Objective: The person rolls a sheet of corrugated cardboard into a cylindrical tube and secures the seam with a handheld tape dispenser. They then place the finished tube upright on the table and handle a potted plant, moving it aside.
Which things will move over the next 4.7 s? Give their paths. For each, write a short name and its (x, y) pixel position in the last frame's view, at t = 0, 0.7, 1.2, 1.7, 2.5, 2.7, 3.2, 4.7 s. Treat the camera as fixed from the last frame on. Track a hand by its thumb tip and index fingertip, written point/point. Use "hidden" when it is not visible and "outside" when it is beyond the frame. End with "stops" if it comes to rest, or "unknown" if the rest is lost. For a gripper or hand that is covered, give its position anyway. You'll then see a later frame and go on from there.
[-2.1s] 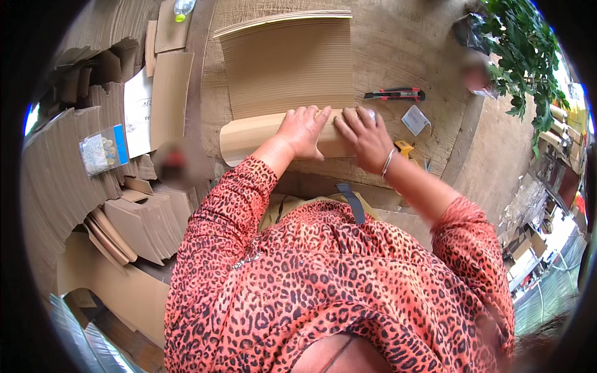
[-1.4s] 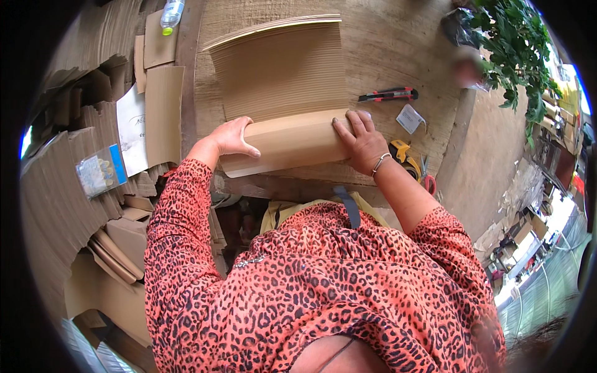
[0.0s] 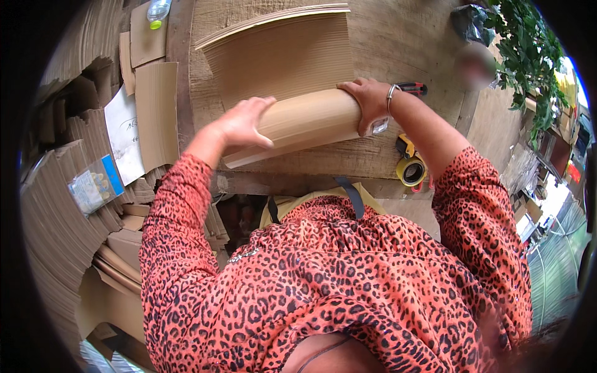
rolled cardboard tube with plastic-wrapped end: (298, 123) (297, 131) (296, 122) (309, 107) (307, 117) (298, 117) (297, 122) (282, 125)
red and black utility knife: (409, 90) (409, 90) (409, 90) (409, 90) (409, 90) (409, 90) (409, 90) (239, 114)
left hand: (268, 148)/(269, 97) (305, 147)/(312, 103) (308, 141)/(316, 112) (337, 135)/(348, 104) (304, 148)/(295, 104) (303, 143)/(295, 101) (313, 143)/(311, 97) (319, 137)/(320, 111)
right hand: (366, 133)/(340, 87) (360, 146)/(349, 104) (365, 143)/(352, 93) (384, 146)/(367, 92) (378, 144)/(362, 90) (375, 140)/(360, 88) (356, 136)/(346, 90) (266, 101)/(247, 99)

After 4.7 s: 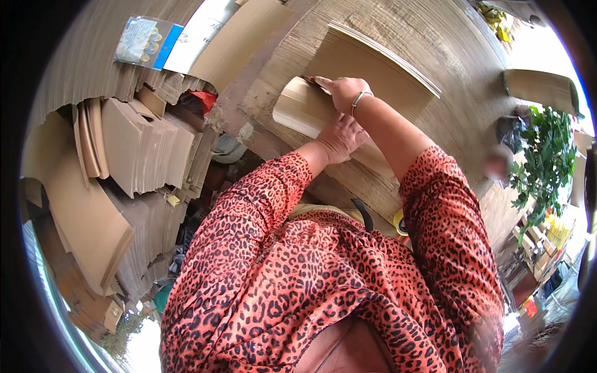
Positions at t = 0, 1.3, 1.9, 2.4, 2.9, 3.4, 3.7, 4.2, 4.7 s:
rolled cardboard tube with plastic-wrapped end: (331, 121) (337, 126) (341, 126) (346, 140) (334, 142) (336, 145) (329, 135) (315, 123) (317, 126)
corrugated cardboard sheet with folded edge: (381, 75) (365, 64) (291, 16) stops
yellow tape dispenser: (400, 222) (400, 222) (400, 222) (400, 222) (400, 222) (400, 222) (412, 188) (395, 178) (381, 153)
red and black utility knife: (317, 84) (429, 163) stops
left hand: (353, 150)/(368, 130) (343, 152)/(361, 121) (349, 154)/(370, 122) (386, 134)/(382, 126) (383, 141)/(383, 140) (357, 157)/(370, 138) (347, 158)/(365, 138) (338, 150)/(360, 133) (347, 158)/(365, 145)
right hand: (336, 94)/(321, 82) (423, 68)/(422, 64) (381, 168)/(399, 126) (377, 180)/(395, 145) (370, 182)/(383, 158) (360, 165)/(365, 153) (397, 191)/(415, 182) (394, 187)/(401, 171) (378, 154)/(395, 145)

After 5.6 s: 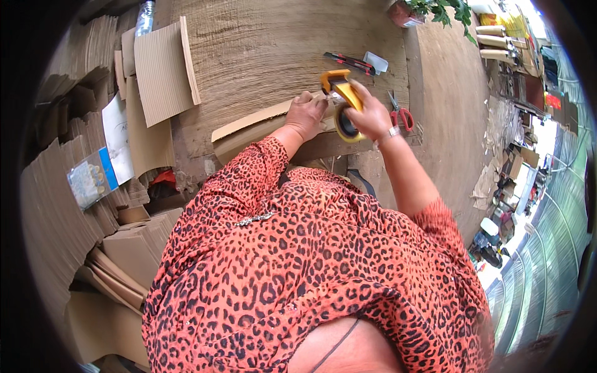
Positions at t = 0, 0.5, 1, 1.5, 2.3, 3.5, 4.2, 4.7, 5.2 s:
rolled cardboard tube with plastic-wrapped end: (276, 125) (270, 122) (243, 114) (264, 108) (252, 78) (272, 123) (268, 99) (263, 75) (248, 63)
yellow tape dispenser: (346, 104) (338, 135) (325, 156) (330, 146) (345, 128) (345, 135) (348, 162) (332, 99) (339, 125)
left hand: (321, 125)/(325, 103) (313, 123)/(318, 92) (285, 118)/(279, 80) (291, 106)/(294, 75) (289, 88)/(288, 45) (299, 118)/(300, 80) (296, 104)/(296, 63) (288, 63)/(285, 36) (288, 77)/(288, 32)
right hand: (349, 111)/(354, 85) (338, 146)/(341, 118) (315, 175)/(323, 144) (321, 163)/(324, 139) (320, 150)/(333, 123) (327, 156)/(336, 134) (332, 179)/(339, 157) (313, 119)/(321, 96) (319, 149)/(328, 121)

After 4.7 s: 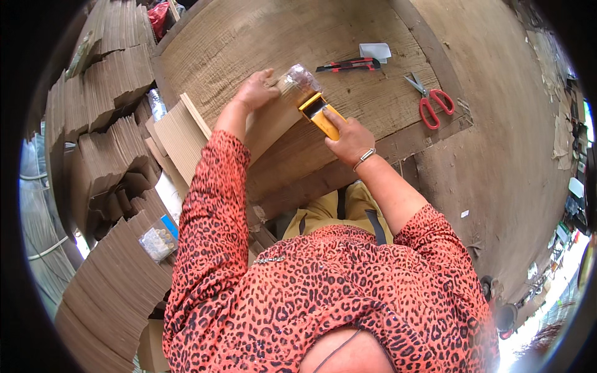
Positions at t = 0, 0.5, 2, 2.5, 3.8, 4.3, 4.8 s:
rolled cardboard tube with plastic-wrapped end: (268, 116) (250, 111) (291, 133) (288, 126) (285, 92) (283, 102) (332, 123)
yellow tape dispenser: (323, 117) (331, 146) (360, 154) (360, 145) (343, 113) (406, 185) (441, 194)
left hand: (282, 95)/(271, 70) (292, 106)/(270, 67) (328, 133)/(312, 90) (308, 109)/(302, 80) (315, 86)/(306, 48) (312, 97)/(306, 56) (344, 136)/(350, 88)
right hand: (326, 139)/(325, 113) (336, 169)/(334, 138) (366, 183)/(367, 151) (365, 166)/(363, 141) (349, 125)/(352, 116) (409, 207)/(410, 182) (437, 210)/(450, 185)

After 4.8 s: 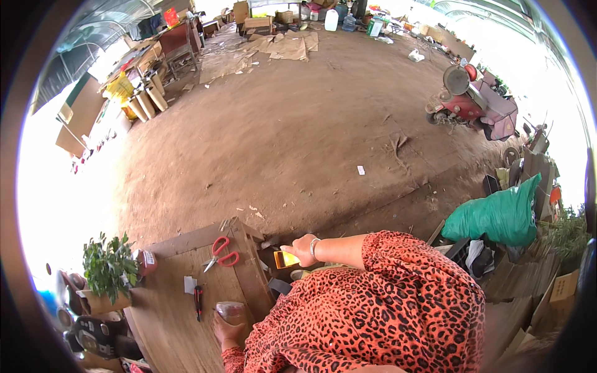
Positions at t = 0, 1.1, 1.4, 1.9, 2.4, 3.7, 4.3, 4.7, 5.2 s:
rolled cardboard tube with plastic-wrapped end: (233, 328) (239, 338) (241, 343) (234, 339) (216, 340) (242, 333) (248, 339) (241, 339) (245, 332)
yellow tape dispenser: (287, 258) (234, 272) (219, 320) (227, 284) (224, 282) (254, 277) (241, 275) (248, 287) (283, 308)
left hand: (243, 323)/(212, 310) (256, 323)/(224, 326) (255, 323)/(222, 328) (246, 323)/(220, 314) (230, 312)/(200, 302) (257, 312)/(225, 318) (270, 317)/(234, 318) (241, 316)/(222, 313) (241, 312)/(223, 305)
right hand: (301, 262)/(282, 248) (242, 267)/(222, 266) (227, 310)/(211, 314) (233, 274)/(220, 281) (225, 280)/(214, 276) (257, 271)/(243, 278) (242, 267)/(233, 275) (251, 283)/(239, 280) (285, 304)/(273, 304)

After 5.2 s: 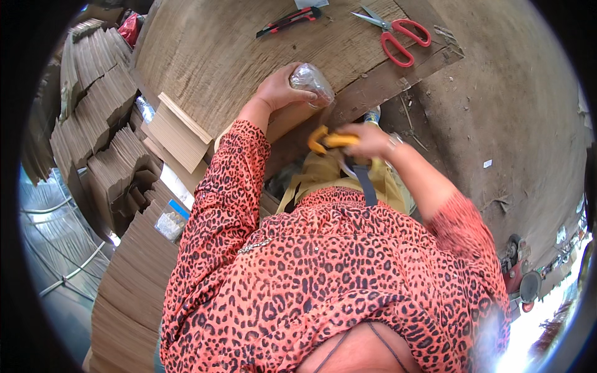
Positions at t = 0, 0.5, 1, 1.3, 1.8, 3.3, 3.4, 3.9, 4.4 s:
rolled cardboard tube with plastic-wrapped end: (283, 112) (287, 105) (280, 101) (269, 103) (276, 87) (292, 71) (286, 71) (286, 79) (308, 105)
yellow tape dispenser: (340, 146) (337, 125) (280, 174) (347, 153) (408, 119) (372, 43) (366, 40) (352, 50) (363, 62)
left hand: (310, 96)/(303, 65) (321, 85)/(313, 57) (311, 72)/(304, 48) (318, 88)/(306, 46) (247, 103)/(231, 84) (289, 48)/(282, 21) (294, 59)/(288, 25) (296, 78)/(286, 34) (293, 101)/(296, 87)
right hand: (349, 150)/(340, 129) (333, 123)/(331, 116) (285, 177)/(278, 162) (350, 159)/(347, 138) (408, 124)/(413, 101) (379, 57)/(383, 26) (372, 54)/(376, 25) (358, 63)/(362, 35) (370, 82)/(373, 44)

